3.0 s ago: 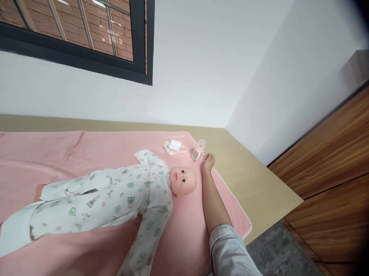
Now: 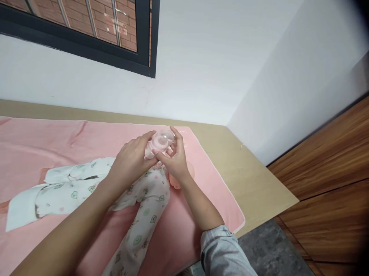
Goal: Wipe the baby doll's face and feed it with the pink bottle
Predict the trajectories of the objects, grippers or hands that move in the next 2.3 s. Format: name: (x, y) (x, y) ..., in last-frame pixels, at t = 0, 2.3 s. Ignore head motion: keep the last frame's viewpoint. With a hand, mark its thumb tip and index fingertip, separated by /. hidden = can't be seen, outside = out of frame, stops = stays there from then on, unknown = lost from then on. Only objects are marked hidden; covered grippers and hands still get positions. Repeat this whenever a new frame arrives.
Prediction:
pink baby bottle: (158, 144) (83, 151)
left hand: (158, 154)/(155, 134) (73, 136)/(39, 118)
right hand: (153, 151)/(169, 126) (196, 149)/(199, 147)

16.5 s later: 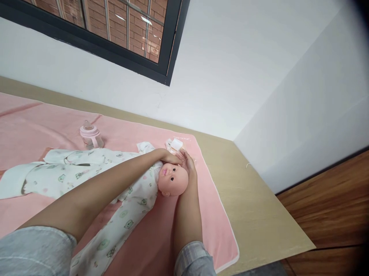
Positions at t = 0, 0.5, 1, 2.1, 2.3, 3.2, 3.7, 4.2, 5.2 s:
white wipe: (176, 144) (179, 146) (172, 160) (162, 156) (162, 153) (164, 175) (164, 173) (165, 170) (171, 165)
left hand: (183, 167)/(179, 172) (182, 140)/(181, 144) (167, 153)/(172, 145) (159, 156)/(159, 156) (160, 150)/(159, 153) (159, 174)/(154, 172) (157, 174)/(153, 172) (158, 169)/(156, 171) (163, 163)/(166, 168)
right hand: (184, 152)/(181, 150) (186, 149)/(184, 148) (174, 159)/(179, 152) (159, 152)/(161, 140) (163, 153)/(168, 135) (178, 159)/(181, 154) (179, 158)/(182, 155) (180, 158)/(182, 155) (183, 156)/(182, 154)

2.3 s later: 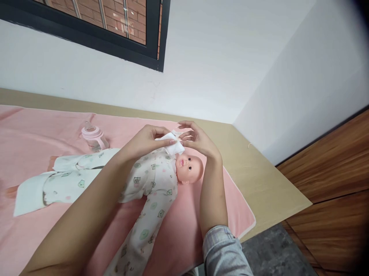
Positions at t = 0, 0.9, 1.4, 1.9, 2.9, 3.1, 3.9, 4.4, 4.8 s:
white wipe: (172, 144) (177, 165) (177, 163) (177, 160) (181, 155) (182, 158) (181, 162) stops
left hand: (177, 141)/(175, 144) (176, 165)/(172, 164) (173, 165)/(170, 164) (174, 160)/(172, 163) (177, 153)/(181, 158) (178, 155)/(183, 159) (178, 159)/(182, 163) (179, 163)/(177, 167) (177, 164)/(174, 167)
right hand: (179, 143)/(179, 125) (187, 148)/(188, 143) (188, 147)/(189, 143) (188, 147)/(189, 143) stops

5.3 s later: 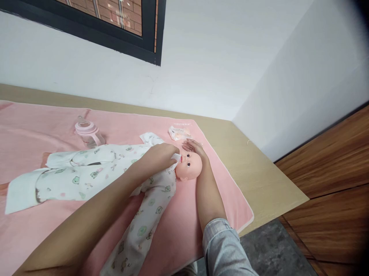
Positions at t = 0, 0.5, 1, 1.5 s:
white wipe: (175, 159) (176, 155) (178, 153) (181, 155)
left hand: (171, 159)/(170, 162) (172, 155)/(171, 159) (173, 152)/(175, 157) (175, 153)/(182, 156)

